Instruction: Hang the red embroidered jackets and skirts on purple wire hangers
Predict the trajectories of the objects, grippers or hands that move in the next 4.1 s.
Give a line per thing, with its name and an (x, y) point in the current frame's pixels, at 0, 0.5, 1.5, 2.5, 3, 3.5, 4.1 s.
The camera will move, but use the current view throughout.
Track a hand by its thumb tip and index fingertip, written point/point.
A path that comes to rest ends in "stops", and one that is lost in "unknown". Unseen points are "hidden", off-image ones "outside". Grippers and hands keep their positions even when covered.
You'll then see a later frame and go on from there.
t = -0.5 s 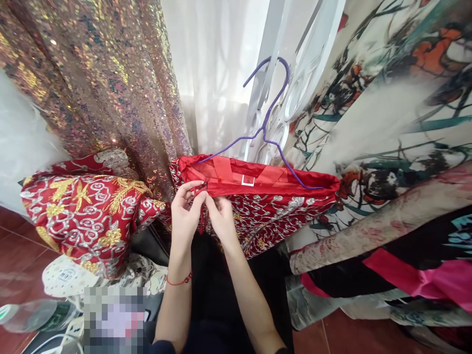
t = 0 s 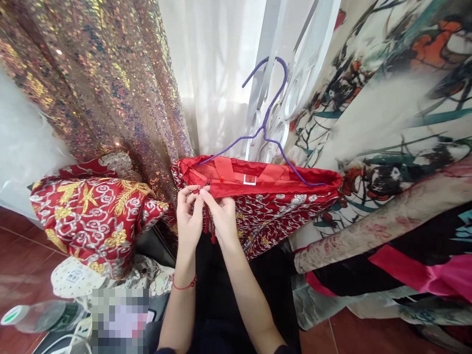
red embroidered skirt: (254, 206) (255, 207) (256, 203) (255, 204) (249, 203) (246, 210) (244, 208)
left hand: (202, 194)/(198, 189) (204, 199)/(197, 199) (190, 211)/(193, 228) (194, 181)/(199, 183) (195, 181)/(199, 185) (223, 198)/(220, 195) (196, 174)/(195, 175)
right hand: (202, 191)/(201, 188) (205, 200)/(201, 197) (214, 200)/(211, 205) (232, 181)/(228, 187) (231, 177)/(229, 182) (216, 186)/(209, 186) (234, 173)/(229, 172)

